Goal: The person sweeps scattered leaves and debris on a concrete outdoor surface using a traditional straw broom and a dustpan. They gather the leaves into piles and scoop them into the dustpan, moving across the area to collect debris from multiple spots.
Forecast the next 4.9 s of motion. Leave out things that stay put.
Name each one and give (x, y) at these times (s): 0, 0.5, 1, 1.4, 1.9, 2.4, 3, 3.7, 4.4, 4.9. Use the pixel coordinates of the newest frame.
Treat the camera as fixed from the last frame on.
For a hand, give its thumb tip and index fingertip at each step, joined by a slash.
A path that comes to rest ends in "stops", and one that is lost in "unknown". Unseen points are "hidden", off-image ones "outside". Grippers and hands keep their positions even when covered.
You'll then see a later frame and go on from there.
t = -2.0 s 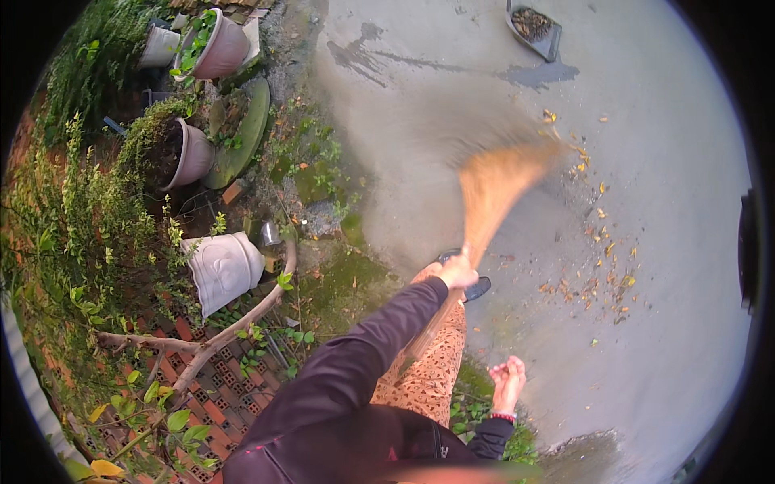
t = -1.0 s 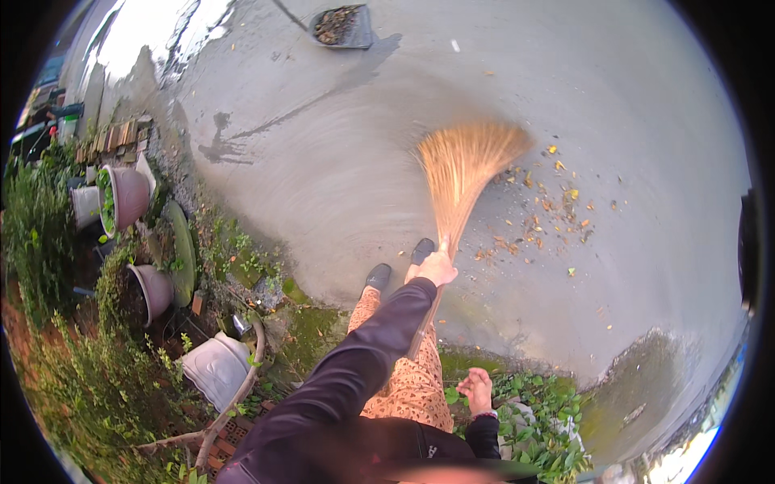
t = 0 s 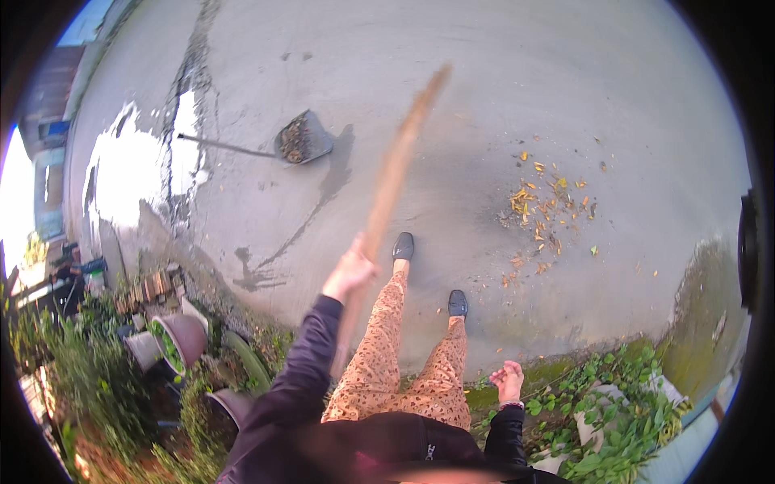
straw broom: (383, 212) (446, 206) (392, 115) (454, 72) (548, 181) (592, 63) (627, 77) (660, 190) (693, 185) (721, 223)
left hand: (374, 268)/(358, 231) (443, 244)/(438, 210) (365, 170)/(363, 134) (461, 98)/(453, 92) (520, 192)/(534, 172) (584, 77)/(582, 73) (606, 58)/(608, 57) (651, 181)/(653, 177) (687, 190)/(685, 187) (720, 215)/(719, 212)
right hand: (506, 366)/(507, 362) (427, 354)/(429, 350) (402, 283)/(444, 276) (419, 269)/(454, 274) (432, 225)/(454, 245) (534, 251)/(528, 252) (592, 179)/(590, 179) (622, 225)/(617, 224) (641, 214)/(633, 215) (693, 234)/(689, 234)

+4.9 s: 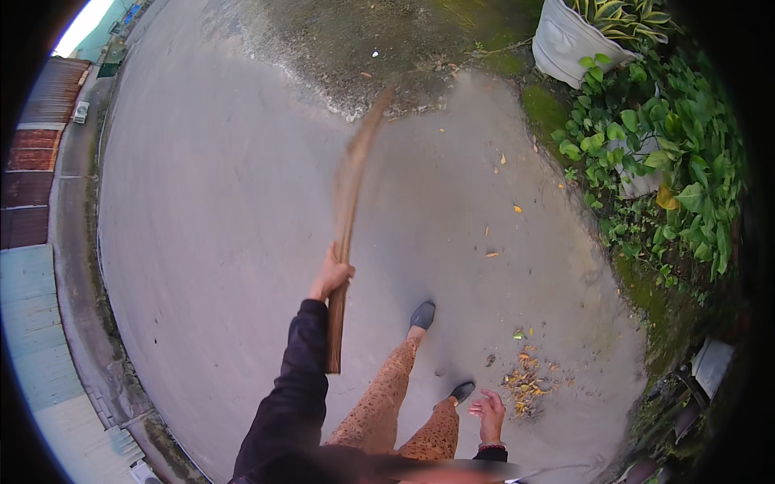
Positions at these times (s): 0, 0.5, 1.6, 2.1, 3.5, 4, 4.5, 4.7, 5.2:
straw broom: (344, 230) (378, 216) (468, 192) (522, 217) (422, 100) (441, 88) (464, 118) (470, 204) (394, 163)
left hand: (352, 270)/(334, 242) (381, 247)/(368, 220) (440, 220)/(456, 186) (501, 248)/(507, 215) (393, 116)/(408, 98) (420, 101)/(433, 84) (457, 136)/(457, 118) (430, 225)/(449, 199) (361, 189)/(360, 190)
right hand: (483, 400)/(482, 392) (487, 423)/(487, 417) (483, 427)/(483, 420) (499, 408)/(498, 402) (464, 337)/(463, 330) (427, 358)/(428, 352) (427, 328)/(425, 323) (413, 328)/(412, 323) (393, 384)/(396, 376)

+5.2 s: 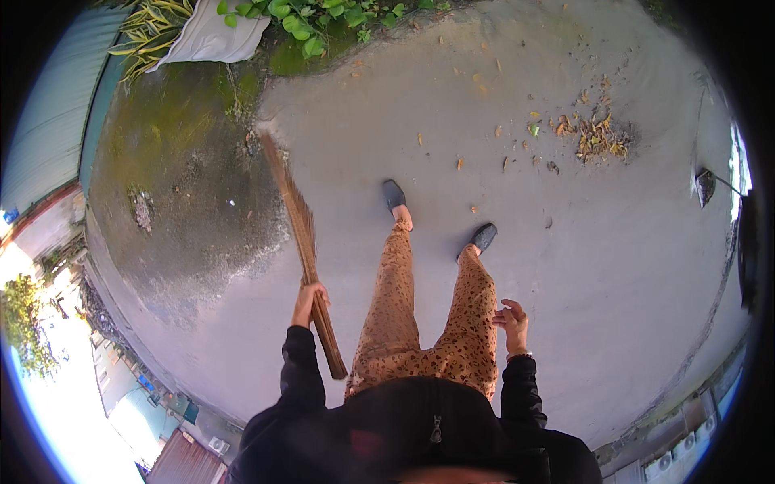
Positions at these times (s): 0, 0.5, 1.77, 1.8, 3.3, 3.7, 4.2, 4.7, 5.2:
straw broom: (306, 252) (504, 231) (466, 101) (473, 113) (617, 212) (608, 257) (558, 232) (484, 366) (520, 343)
left hand: (322, 286)/(324, 285) (512, 274)/(492, 245) (478, 130)/(459, 111) (487, 138)/(465, 115) (617, 221)/(612, 224) (551, 293)/(559, 264) (545, 234)/(542, 228) (501, 320)/(508, 307) (485, 108)/(478, 104)
right hand: (506, 310)/(503, 302) (557, 339)/(555, 331) (550, 338)/(545, 334) (550, 338)/(546, 334) (505, 349)/(504, 343) (519, 286)/(515, 279) (542, 202)/(535, 200) (459, 340)/(456, 340) (487, 332)/(484, 332)

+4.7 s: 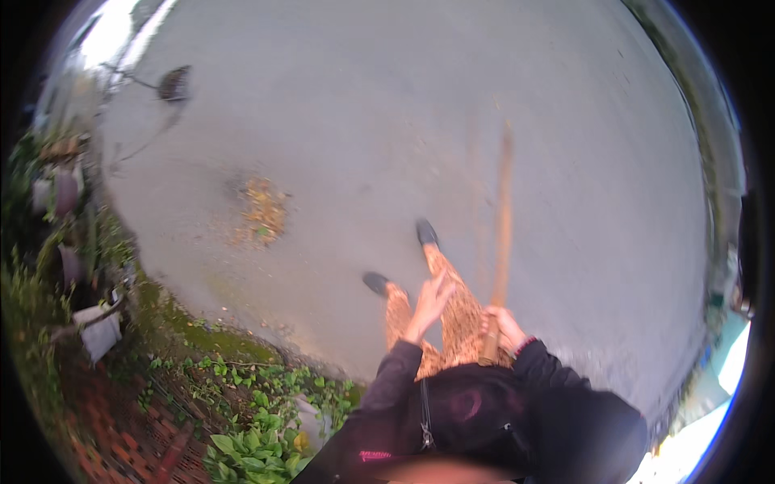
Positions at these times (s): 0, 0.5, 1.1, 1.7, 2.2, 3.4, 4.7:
straw broom: (503, 248) (466, 199) (579, 145) (439, 187) (533, 129) (618, 132) outside
left hand: (452, 289)/(442, 272) (346, 370)/(346, 369) (338, 278)/(330, 262) (364, 307)/(357, 297) (286, 291)/(281, 282) (398, 108)/(389, 102) (392, 146)/(381, 145)
right hand: (486, 311)/(487, 315) (476, 249)/(478, 252) (564, 191)/(566, 194) (472, 250)/(476, 252) (535, 161)/(535, 166) (600, 157)/(602, 161) (537, 15)/(531, 17)

